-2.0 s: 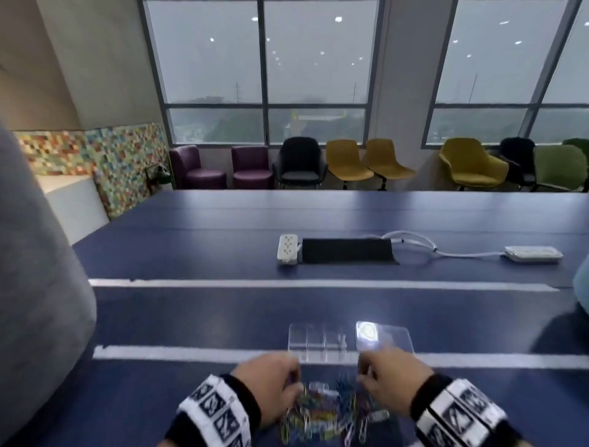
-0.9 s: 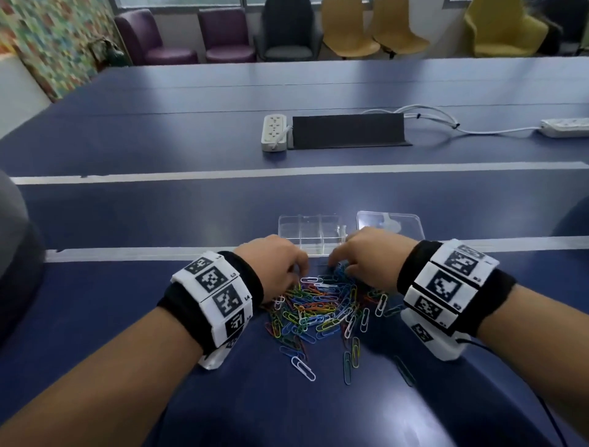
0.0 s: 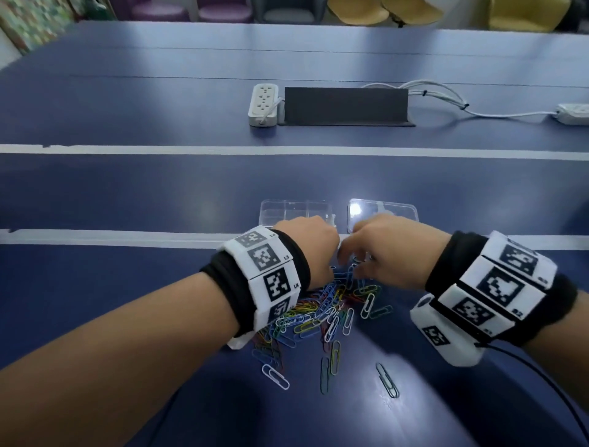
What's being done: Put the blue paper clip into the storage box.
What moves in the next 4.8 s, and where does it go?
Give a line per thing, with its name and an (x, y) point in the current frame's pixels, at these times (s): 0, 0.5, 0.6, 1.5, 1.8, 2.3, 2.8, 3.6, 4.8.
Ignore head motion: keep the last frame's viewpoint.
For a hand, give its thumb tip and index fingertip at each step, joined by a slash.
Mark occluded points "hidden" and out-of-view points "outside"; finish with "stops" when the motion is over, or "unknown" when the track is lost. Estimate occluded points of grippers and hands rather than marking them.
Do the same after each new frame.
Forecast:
bunch of blue paper clips: hidden hidden hidden (340, 247) (377, 263) hidden hidden hidden hidden
left hand: (336, 263)/(327, 263) (317, 251)/(333, 250) (317, 247)/(324, 257) (333, 262)/(323, 258) (324, 263)/(338, 273) (344, 288)/(343, 278) (314, 253)/(317, 251) (308, 296)/(303, 286) (323, 201)/(335, 208)
right hand: (348, 269)/(333, 263) (356, 252)/(331, 252) (356, 249)/(333, 257) (345, 248)/(346, 254) (371, 255)/(359, 258) (360, 278)/(349, 272) (350, 273)/(343, 264) (310, 266)/(313, 275) (331, 202)/(325, 201)

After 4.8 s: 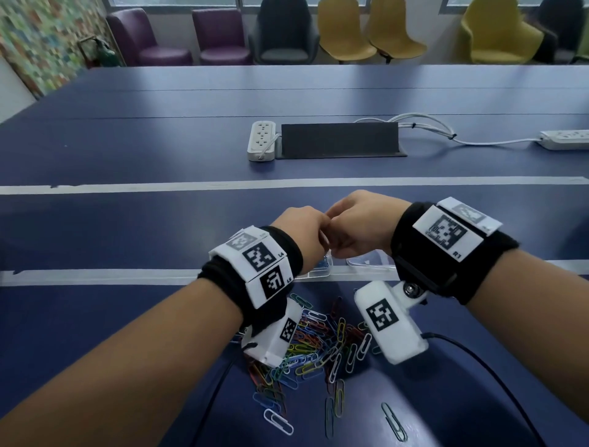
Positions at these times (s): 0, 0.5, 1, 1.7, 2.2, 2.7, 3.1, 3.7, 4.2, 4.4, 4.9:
left hand: (321, 235)/(333, 241) (303, 225)/(333, 226) (301, 291)/(299, 293) (276, 305)/(292, 306) (289, 328)/(293, 321) (274, 325)/(270, 330) (274, 318)/(280, 323) (283, 330)/(281, 326) (298, 335)/(297, 337) (310, 360)/(301, 345) (298, 330)/(299, 332)
right hand: (329, 236)/(323, 235) (355, 236)/(330, 240) (325, 296)/(313, 304) (324, 315)/(325, 317) (321, 319)/(301, 316) (285, 333)/(289, 329) (294, 320)/(290, 322) (306, 313)/(299, 314) (312, 311)/(312, 325) (313, 351)/(319, 341) (319, 334)/(323, 333)

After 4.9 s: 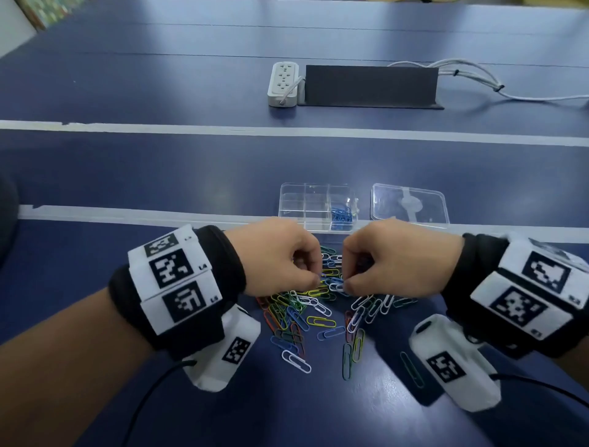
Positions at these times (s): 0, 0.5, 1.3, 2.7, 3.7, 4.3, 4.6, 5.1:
bunch of blue paper clips: hidden (305, 209) (317, 215) stops
left hand: (320, 277)/(320, 279) (300, 209)/(311, 205) (318, 190)/(335, 153) (309, 204)/(311, 188) (328, 252)/(327, 254) (321, 257)/(334, 257) (317, 251)/(332, 256) (335, 287)/(332, 286)
right hand: (341, 282)/(345, 282) (331, 251)/(329, 245) (327, 198)/(323, 190) (345, 177)/(338, 179) (377, 250)/(361, 261) (366, 269)/(375, 274) (370, 284)/(344, 285) (359, 313)/(350, 316)

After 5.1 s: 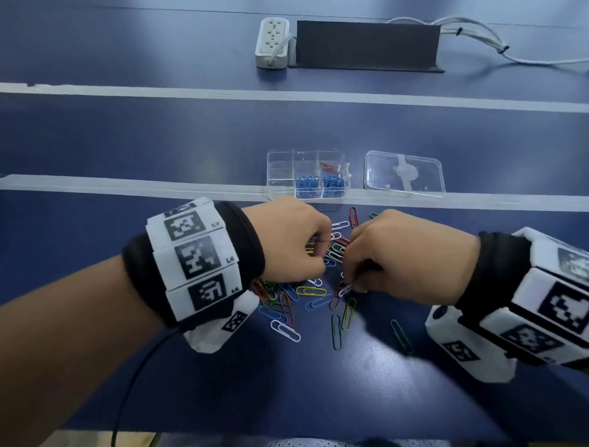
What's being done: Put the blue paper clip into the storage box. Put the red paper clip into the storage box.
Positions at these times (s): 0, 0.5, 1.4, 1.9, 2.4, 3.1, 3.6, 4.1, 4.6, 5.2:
left hand: (325, 257)/(322, 256) (327, 244)/(321, 251) (339, 291)/(317, 288) (322, 291)/(317, 294) (324, 269)/(311, 262) (295, 161)/(312, 152) (308, 155)/(326, 130) (303, 208)/(305, 207) (247, 269)/(258, 242) (238, 257)/(232, 257)
right hand: (349, 283)/(340, 286) (376, 275)/(361, 273) (366, 208)/(383, 214) (358, 253)/(363, 257) (361, 236)/(368, 234) (314, 153)/(311, 154) (334, 149)/(322, 153) (313, 225)/(303, 231) (298, 259)/(295, 252) (300, 261)/(294, 263)

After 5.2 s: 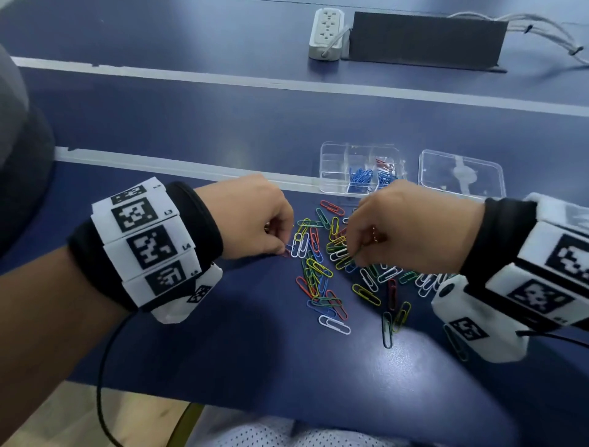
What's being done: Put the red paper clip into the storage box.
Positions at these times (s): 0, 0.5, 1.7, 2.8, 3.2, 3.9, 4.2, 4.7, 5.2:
left hand: (288, 247)/(283, 246) (281, 246)/(278, 243) (310, 275)/(314, 267) (334, 311)/(331, 306) (320, 305)/(314, 302) (344, 219)/(360, 221) (389, 248)/(399, 239) (387, 234)/(388, 229) (362, 150)/(380, 163)
right hand: (354, 256)/(347, 258) (350, 272)/(343, 266) (324, 237)/(330, 233) (331, 256)/(322, 266) (344, 236)/(344, 245) (411, 211)/(418, 186) (448, 202)/(448, 183) (434, 218)/(440, 199) (400, 158)/(385, 158)

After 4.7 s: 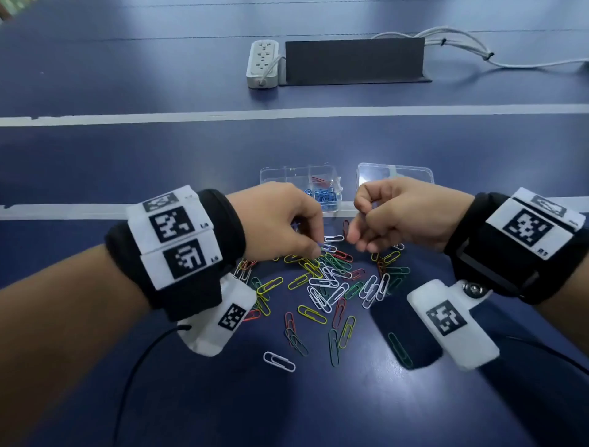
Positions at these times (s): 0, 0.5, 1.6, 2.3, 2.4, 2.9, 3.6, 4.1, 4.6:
left hand: (326, 251)/(324, 246) (296, 172)/(316, 182) (296, 223)/(292, 224) (305, 247)/(298, 246) (303, 244)/(295, 246) (287, 237)/(293, 223) (287, 228)/(285, 225) (279, 230)/(274, 232) (292, 218)/(288, 222)
right hand: (372, 228)/(369, 210) (331, 175)/(320, 176) (350, 224)/(330, 217) (353, 232)/(339, 245) (341, 246)/(340, 253) (342, 251)/(344, 253) (340, 228)/(348, 236) (342, 241)/(348, 243) (351, 241)/(344, 242)

